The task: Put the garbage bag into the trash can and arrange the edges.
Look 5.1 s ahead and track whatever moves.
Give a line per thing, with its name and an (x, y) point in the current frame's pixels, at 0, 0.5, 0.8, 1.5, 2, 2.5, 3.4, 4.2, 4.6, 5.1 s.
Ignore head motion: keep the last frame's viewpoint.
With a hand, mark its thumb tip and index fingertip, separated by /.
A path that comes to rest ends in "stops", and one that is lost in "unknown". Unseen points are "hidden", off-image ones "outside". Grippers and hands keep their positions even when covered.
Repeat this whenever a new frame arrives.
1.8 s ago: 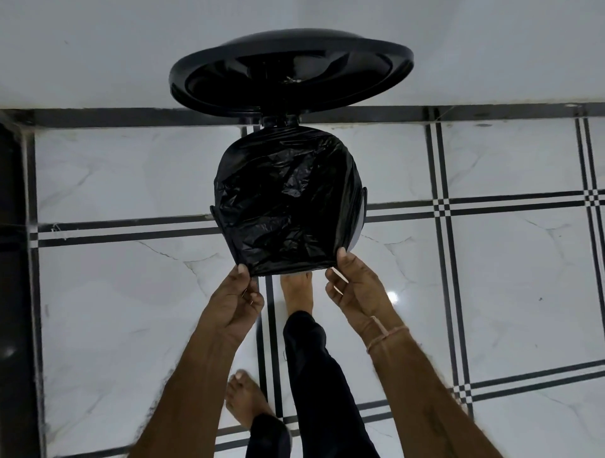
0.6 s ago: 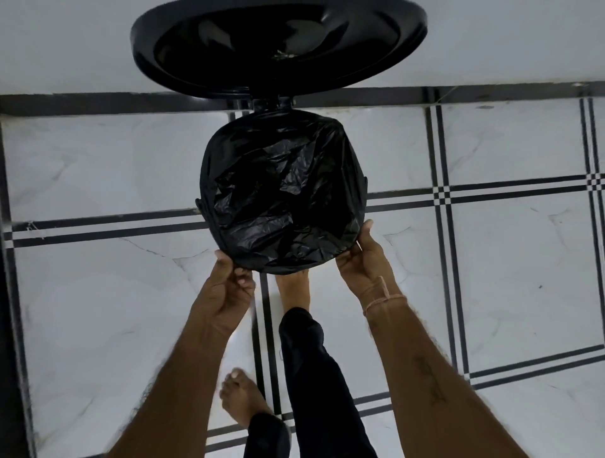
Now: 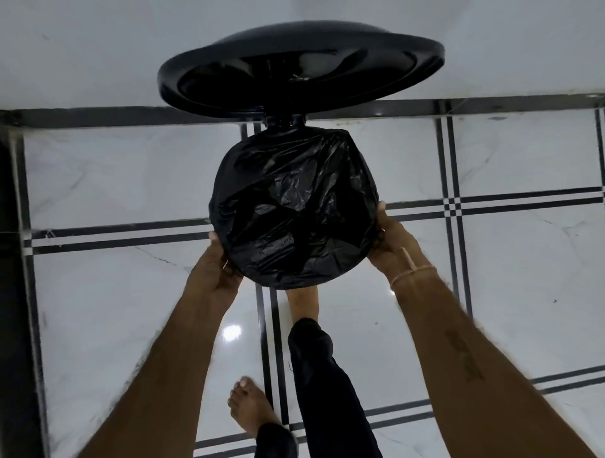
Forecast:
left hand: (219, 230)/(237, 230) (219, 186)/(224, 197) (232, 143)/(240, 161) (232, 144)/(239, 162) (223, 171)/(237, 169) (222, 173)/(238, 172) (223, 175)/(238, 172) (210, 221)/(209, 212) (239, 266)/(261, 262) (261, 271)/(272, 264)
right hand: (375, 203)/(363, 211) (370, 167)/(368, 187) (348, 136)/(342, 158) (341, 138)/(338, 158) (261, 177)/(257, 170) (263, 173)/(264, 174) (281, 234)/(289, 234) (282, 248)/(281, 256) (349, 261)/(360, 257) (340, 264)/(325, 258)

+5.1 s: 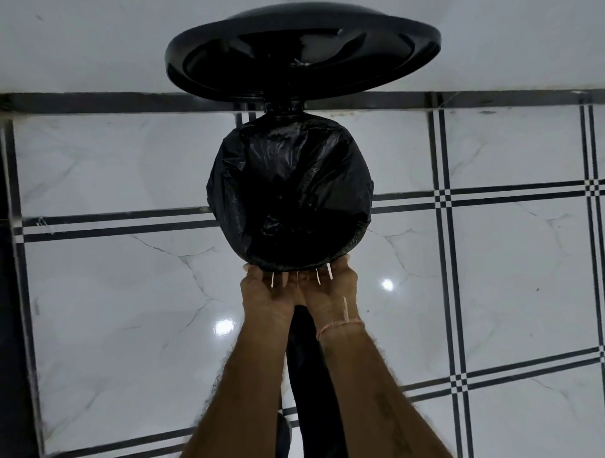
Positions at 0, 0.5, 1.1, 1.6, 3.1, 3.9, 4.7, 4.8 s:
left hand: (258, 256)/(269, 248) (236, 240)/(249, 233) (215, 224)/(239, 223) (226, 214)/(236, 218) (230, 137)/(240, 149) (226, 133)/(239, 147) (255, 119)/(251, 130) (260, 117)/(254, 129)
right hand: (335, 249)/(321, 243) (368, 232)/(341, 228) (369, 208)/(349, 213) (357, 203)/(348, 205) (341, 135)/(337, 146) (329, 115)/(322, 136) (312, 115)/(308, 121) (307, 115)/(306, 123)

